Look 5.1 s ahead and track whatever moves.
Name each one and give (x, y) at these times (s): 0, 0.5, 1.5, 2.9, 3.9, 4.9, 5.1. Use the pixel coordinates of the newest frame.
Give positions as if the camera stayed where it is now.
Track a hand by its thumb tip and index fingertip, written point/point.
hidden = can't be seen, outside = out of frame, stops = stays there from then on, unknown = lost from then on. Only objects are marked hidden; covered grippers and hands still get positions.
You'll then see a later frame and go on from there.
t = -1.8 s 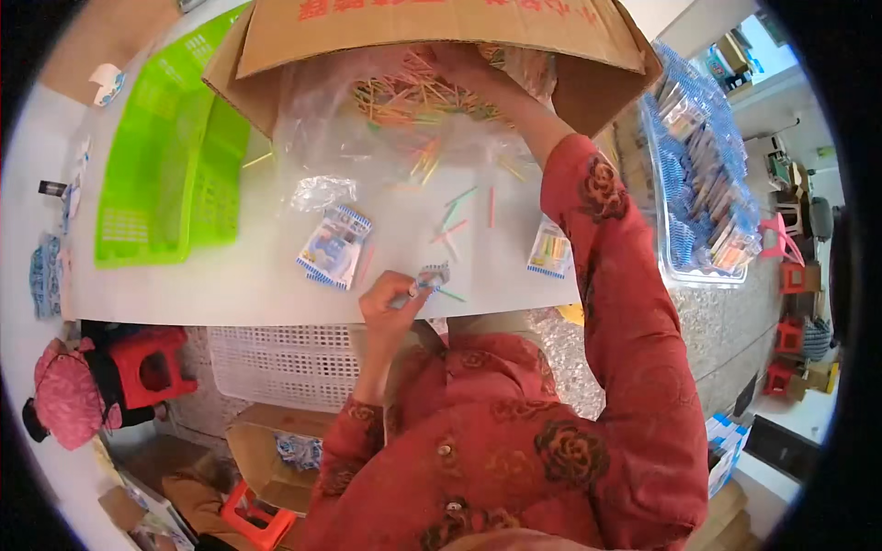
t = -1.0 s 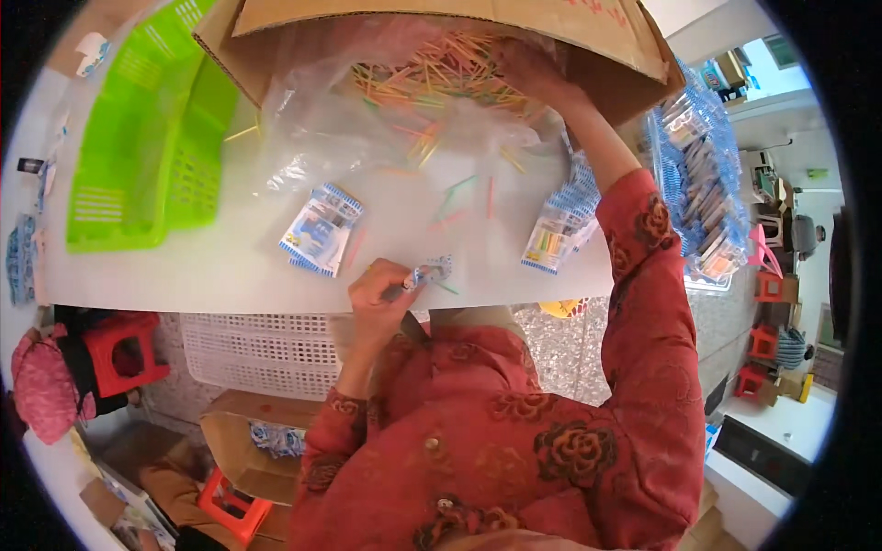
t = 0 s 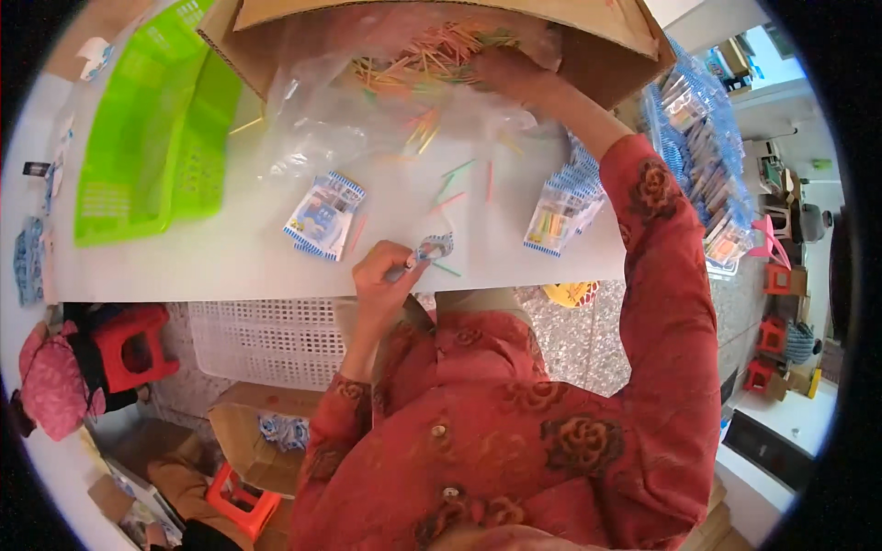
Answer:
blue-striped plastic packet: (430, 251) (428, 249) (419, 239) (422, 237) (426, 222) (533, 224) (535, 219)
bunch of colored sticks: hidden hidden (465, 140) (444, 210) (430, 231) hidden hidden
left hand: (418, 263)/(408, 265) (421, 261)/(410, 262) (416, 253)/(403, 256) (420, 250)/(411, 249) (426, 232)/(427, 214) (378, 251)/(368, 234) (329, 226)/(302, 207)
right hand: (474, 73)/(477, 71) (474, 82)/(464, 70) (455, 147)/(456, 143) (433, 231)/(430, 224) (452, 195)/(432, 187) (543, 211)/(548, 194) (550, 206)/(557, 188)

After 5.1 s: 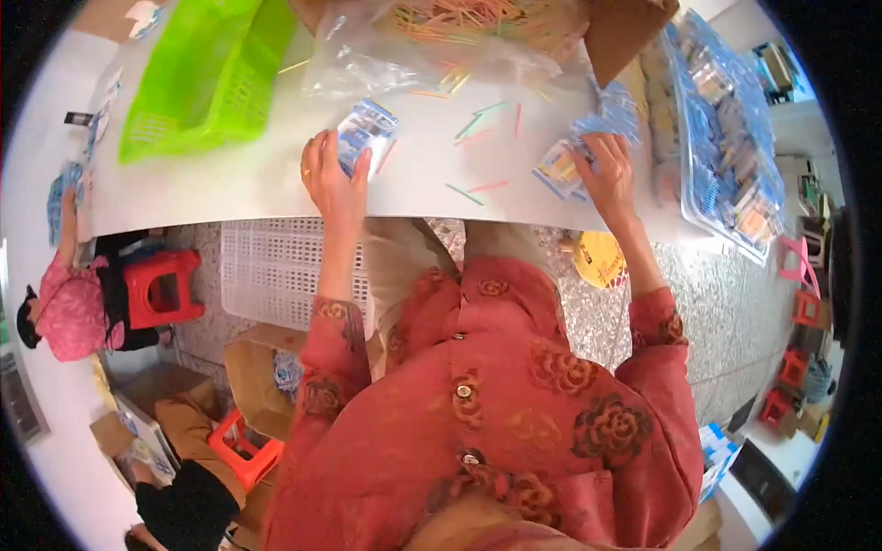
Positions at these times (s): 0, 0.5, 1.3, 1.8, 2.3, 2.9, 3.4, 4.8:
blue-striped plastic packet: (365, 135) (360, 137) (438, 188) (445, 180) (397, 173) (420, 167) (426, 175) (427, 174)
left hand: (363, 155)/(339, 135) (343, 140)/(327, 133) (436, 189)/(424, 183) (449, 205)/(438, 205) (413, 189)/(406, 188) (423, 184)/(409, 188) (427, 193)/(414, 195) (430, 193)/(424, 186)
right hand: (578, 157)/(585, 139) (584, 155)/(590, 127) (457, 168)/(459, 159) (461, 178)/(452, 142) (508, 140)/(504, 117) (475, 67)/(464, 57) (517, 11)/(518, 11) (500, 16)/(502, 1)

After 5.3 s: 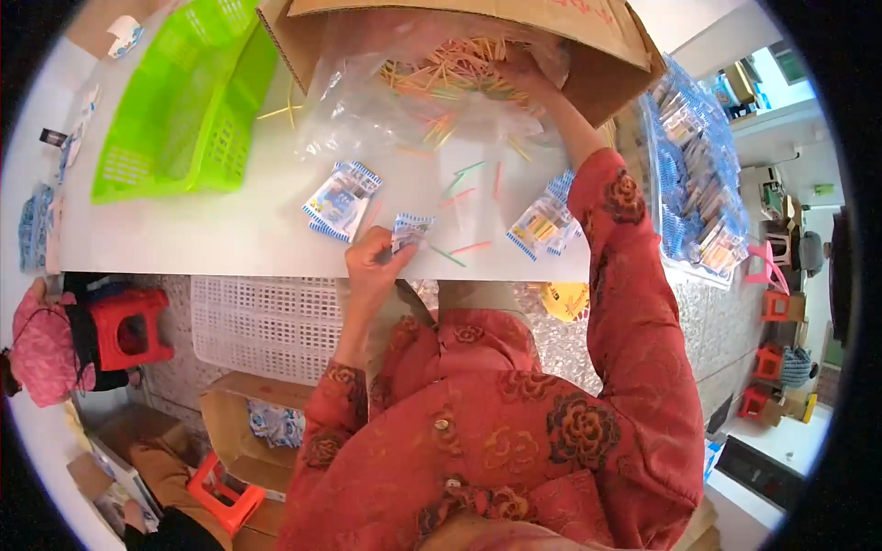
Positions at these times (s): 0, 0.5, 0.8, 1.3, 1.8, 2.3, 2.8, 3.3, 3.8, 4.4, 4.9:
blue-striped plastic packet: (409, 231) (408, 224) (416, 215) (450, 199) (456, 199) (460, 208) (459, 200) (457, 199) (455, 172) (461, 182) (456, 187)
bunch of orange and yellow sticks: hidden (459, 123) (471, 129) (495, 157) (505, 151) (507, 150) (513, 185) (501, 164) (487, 138) (486, 160) (469, 182)
left hand: (409, 249)/(399, 246) (406, 245)/(393, 243) (414, 235)/(403, 232) (442, 221)/(428, 218) (449, 225)/(436, 218) (447, 220)/(431, 220) (453, 224)/(441, 222) (454, 220)/(441, 220) (453, 196)/(445, 193) (458, 201)/(452, 198) (458, 206)/(456, 198)
right hand: (482, 65)/(482, 38) (452, 131)/(452, 123) (458, 143)/(455, 140) (484, 170)/(472, 163) (489, 164)/(474, 167) (489, 162)/(475, 169) (491, 190)/(486, 175) (483, 183)/(478, 172) (479, 141)/(463, 142) (487, 122)/(448, 140) (468, 155)/(435, 157)

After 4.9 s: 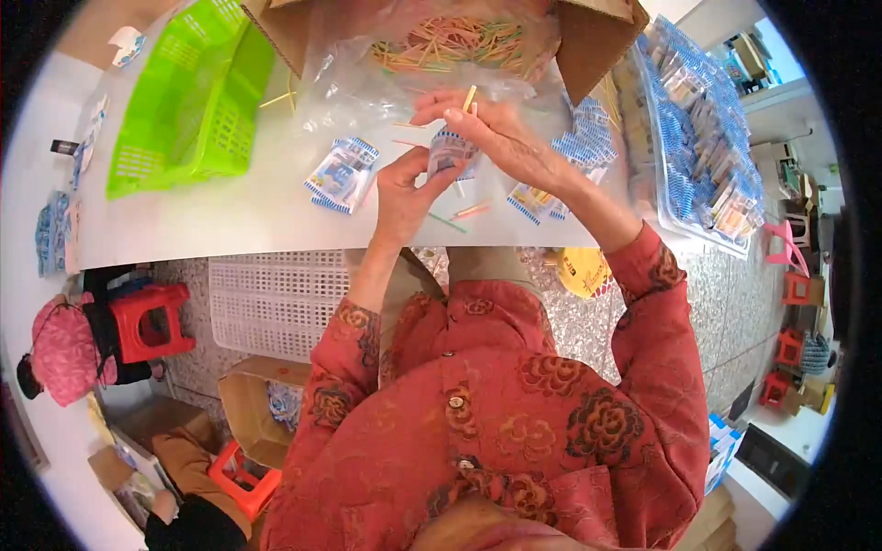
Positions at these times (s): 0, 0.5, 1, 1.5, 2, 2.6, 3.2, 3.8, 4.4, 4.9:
blue-striped plastic packet: (452, 153) (449, 154) (443, 152) (380, 155) (373, 170) (388, 173) (401, 174) (420, 180) (422, 185) (429, 145)
bunch of orange and yellow sticks: (456, 142) (448, 163) (443, 163) (388, 165) (380, 180) (392, 186) (410, 185) hidden hidden hidden
small bunch of colored sticks: hidden hidden hidden hidden (461, 169) (458, 163) (471, 147) (482, 99) (445, 138) (449, 111)
left hand: (455, 172)/(453, 164) (449, 173)/(450, 162) (430, 168)/(439, 163) (366, 168)/(379, 161) (356, 182)/(365, 171) (368, 186)/(377, 175) (406, 188)/(403, 174) (421, 197)/(414, 189) (429, 200)/(419, 189) (435, 164)/(427, 153)
right hand: (449, 114)/(423, 121) (448, 124)/(427, 121) (455, 106)/(442, 98) (468, 154)/(449, 132) (468, 182)/(471, 171) (472, 156)/(464, 151) (477, 146)/(468, 140) (468, 108)/(464, 111) (430, 159)/(423, 152) (433, 122)/(428, 122)

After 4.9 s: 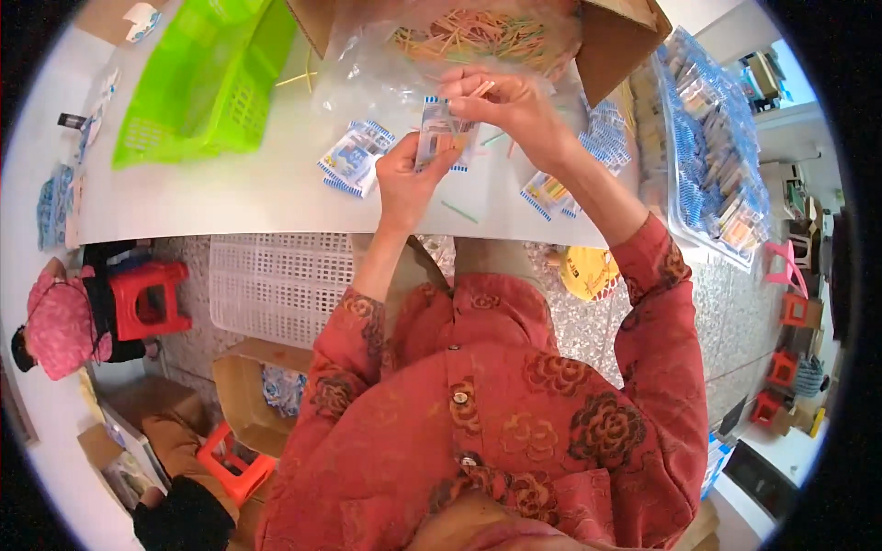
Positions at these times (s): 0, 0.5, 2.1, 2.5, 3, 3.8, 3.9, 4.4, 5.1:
blue-striped plastic packet: (448, 132) (445, 125) (545, 189) (549, 190) (552, 190) (565, 207) (563, 205) (561, 208) hidden
stack of filled blue-striped packets: (575, 172) (575, 172) (575, 172) (575, 172) (575, 171) (585, 185) (584, 183) (584, 186) (573, 190)
left hand: (452, 153)/(444, 141) (453, 145)/(447, 134) (503, 198)/(501, 180) (542, 195)/(529, 160) (548, 197)/(530, 159) (564, 196)/(552, 149) (564, 194)/(556, 143) (570, 196)/(568, 169) (563, 222)/(558, 170)
right hand: (455, 109)/(449, 109) (453, 88)/(438, 93) (553, 187)/(559, 166) (565, 183)/(577, 160) (605, 155)/(624, 141) (588, 202)/(616, 183) (577, 210)/(613, 186) (570, 211)/(613, 180) (560, 213)/(587, 172)

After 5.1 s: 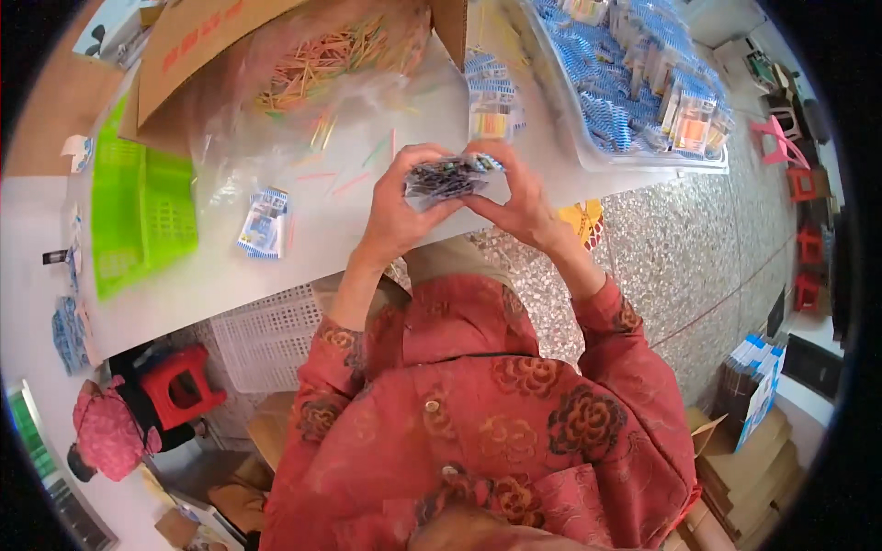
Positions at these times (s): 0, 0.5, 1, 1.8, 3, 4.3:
stack of filled blue-striped packets: (446, 178) (428, 184) (426, 181) (605, 13) (598, 11) (598, 14)
stack of filled blue-striped packets: (491, 96) (491, 96) (491, 96) (491, 96) (491, 96) (492, 138)
left hand: (465, 208)/(440, 158) (458, 212)/(413, 152) (443, 210)/(416, 157) (455, 206)/(440, 159) (455, 208)/(453, 180) (489, 162)/(465, 121)
right hand: (464, 199)/(470, 145) (435, 209)/(425, 157) (432, 208)/(423, 166) (597, 23)/outside (595, 17)/outside (485, 122)/(500, 106)

